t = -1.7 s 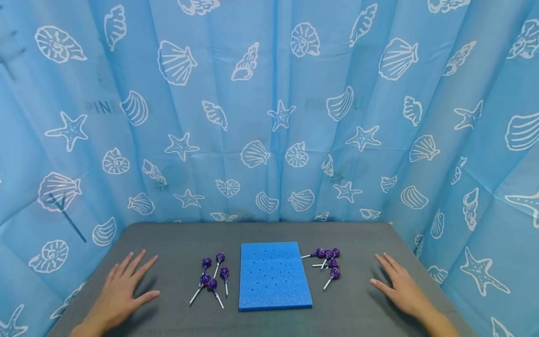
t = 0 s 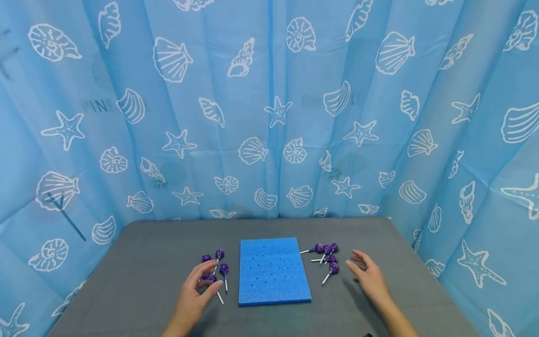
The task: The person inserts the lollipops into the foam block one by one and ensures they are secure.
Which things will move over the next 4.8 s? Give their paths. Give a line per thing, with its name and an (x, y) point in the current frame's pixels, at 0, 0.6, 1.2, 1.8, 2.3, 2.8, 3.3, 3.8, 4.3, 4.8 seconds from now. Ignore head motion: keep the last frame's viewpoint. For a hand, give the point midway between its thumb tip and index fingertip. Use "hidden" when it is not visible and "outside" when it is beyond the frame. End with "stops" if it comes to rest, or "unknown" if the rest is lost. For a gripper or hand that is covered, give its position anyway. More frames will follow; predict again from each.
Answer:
purple lollipop: (334, 268) (334, 268) (333, 267) (333, 267) (334, 264) (328, 247) (316, 230) (302, 225) (291, 226) (288, 229)
left hand: (225, 272) (243, 274) (250, 284) (252, 290) stops
right hand: (355, 256) (344, 259) (339, 262) (338, 262) (339, 261) (331, 245) (320, 230) (305, 224) (296, 227) (292, 230)

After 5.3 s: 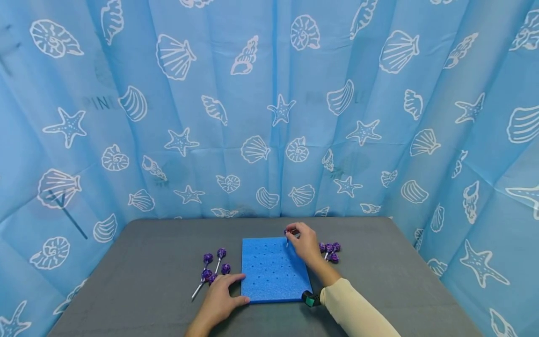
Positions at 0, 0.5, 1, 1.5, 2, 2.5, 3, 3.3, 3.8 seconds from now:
right hand: (292, 232) (293, 230) (299, 228) (315, 235) (327, 244) (334, 253) (337, 257) stops

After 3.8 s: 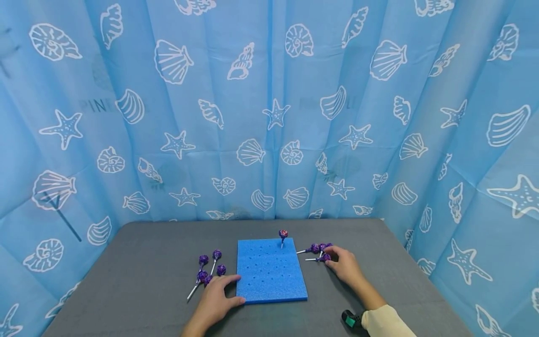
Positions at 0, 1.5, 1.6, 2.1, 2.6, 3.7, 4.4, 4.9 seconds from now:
purple lollipop: (326, 257) (315, 248) (313, 247) (307, 243) (300, 231) (282, 216) (272, 225) (271, 229)
right hand: (330, 257) (319, 249) (317, 248) (311, 242) (304, 231) (284, 216) (276, 225) (275, 228)

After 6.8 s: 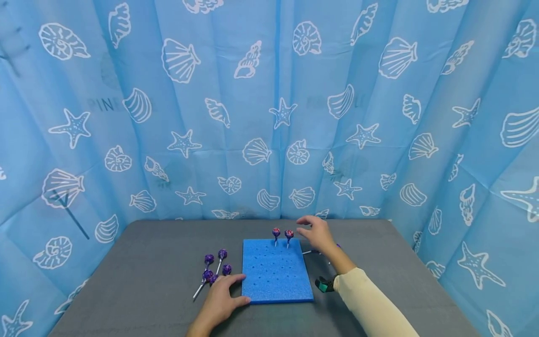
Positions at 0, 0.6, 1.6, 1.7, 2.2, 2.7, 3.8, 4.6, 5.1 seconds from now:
purple lollipop: hidden hidden (328, 249) (328, 248) (329, 246) (328, 240) (307, 232) (300, 239) (296, 239)
right hand: (302, 227) (324, 233) (333, 248) (332, 249) (332, 247) (332, 239) (311, 232) (303, 239) (301, 239)

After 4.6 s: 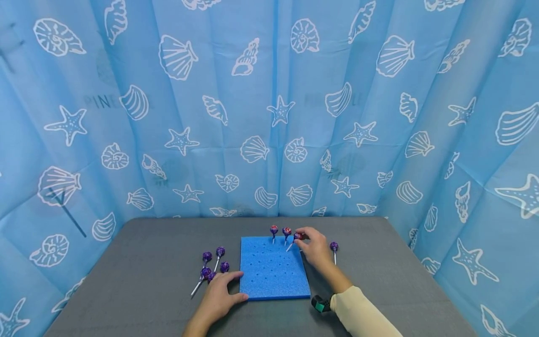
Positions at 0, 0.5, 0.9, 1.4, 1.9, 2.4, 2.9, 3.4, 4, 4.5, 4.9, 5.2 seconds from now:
right hand: (301, 237) (298, 237) (295, 238) (293, 238) (300, 238) (315, 240) (334, 243) (339, 245) (337, 242) (338, 246) stops

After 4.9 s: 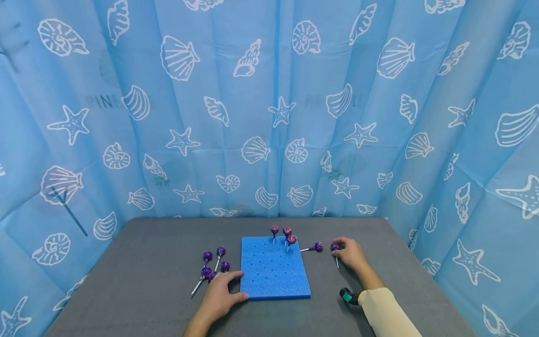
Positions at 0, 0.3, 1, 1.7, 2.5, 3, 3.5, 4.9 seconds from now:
purple lollipop: (334, 247) (334, 247) (333, 245) (317, 243) (302, 244) (298, 247) (294, 250) (290, 253)
right hand: (339, 248) (340, 248) (337, 246) (321, 244) (306, 245) (302, 248) (299, 251) (298, 252)

